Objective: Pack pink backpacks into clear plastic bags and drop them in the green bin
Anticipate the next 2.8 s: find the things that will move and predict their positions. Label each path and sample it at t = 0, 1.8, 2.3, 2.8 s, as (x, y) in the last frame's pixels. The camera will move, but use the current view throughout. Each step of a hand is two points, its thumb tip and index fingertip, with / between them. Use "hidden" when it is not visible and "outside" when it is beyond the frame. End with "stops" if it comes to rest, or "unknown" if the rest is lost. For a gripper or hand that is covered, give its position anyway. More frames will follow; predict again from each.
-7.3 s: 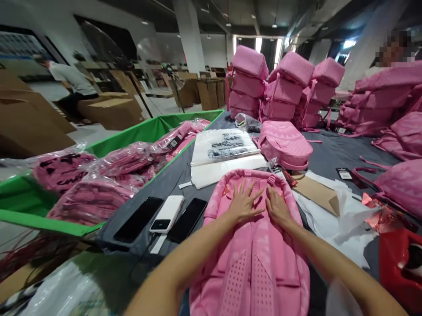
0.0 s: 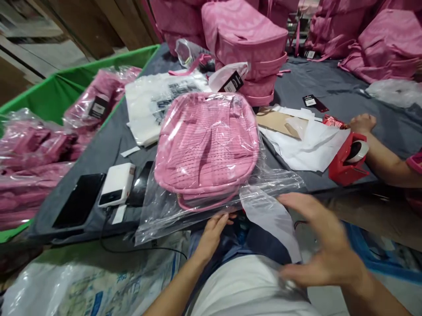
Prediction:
translucent white paper sheet: (272, 219) hidden (273, 224) (273, 239)
right hand: (280, 253)/(280, 204) (271, 226)/(270, 223) (287, 235)/(283, 226) (305, 233)/(299, 228)

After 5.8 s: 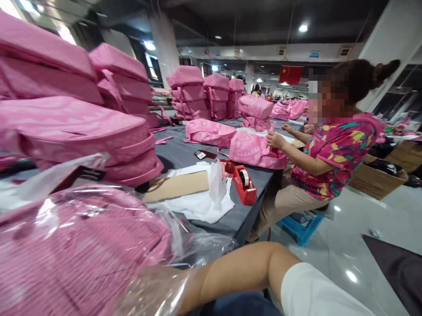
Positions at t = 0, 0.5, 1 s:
pink backpack: (76, 255) outside outside
clear plastic bag: (96, 255) outside outside
right hand: outside outside/(100, 312) outside/(148, 301)

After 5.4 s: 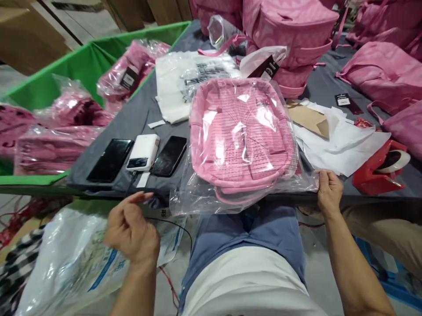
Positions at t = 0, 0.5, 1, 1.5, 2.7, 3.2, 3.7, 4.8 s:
left hand: (136, 203)/(150, 191) (242, 207)/(232, 202) (234, 200)/(233, 203) (229, 206)/(231, 205) (169, 193)/(178, 200) (238, 197)/(226, 190) (226, 192)/(226, 194) unknown
right hand: (322, 169)/(314, 172) (331, 169)/(321, 173) (336, 170)/(323, 173) (338, 170)/(325, 173) (331, 168)/(322, 172) (329, 167)/(318, 172) (334, 172)/(320, 174) (407, 186)/(398, 193)

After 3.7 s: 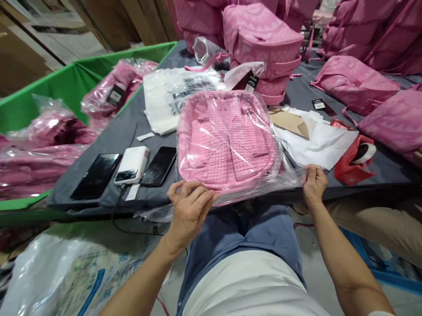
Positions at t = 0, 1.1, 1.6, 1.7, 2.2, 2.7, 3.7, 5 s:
right hand: (313, 165)/(303, 169) (378, 171)/(372, 179) (371, 168)/(371, 173) (373, 172)/(373, 178) (369, 175)/(359, 191) (248, 181)/(258, 180) (258, 182)/(248, 169) (366, 157)/(372, 169)

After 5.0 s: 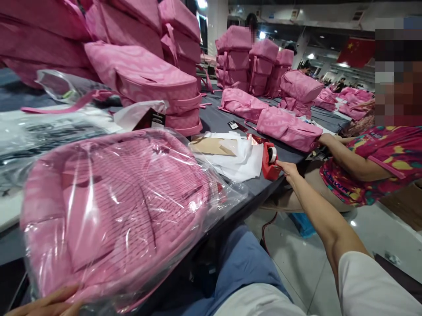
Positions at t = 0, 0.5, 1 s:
right hand: (272, 156)/(278, 162) (267, 169)/(276, 177) (141, 276)/(171, 252)

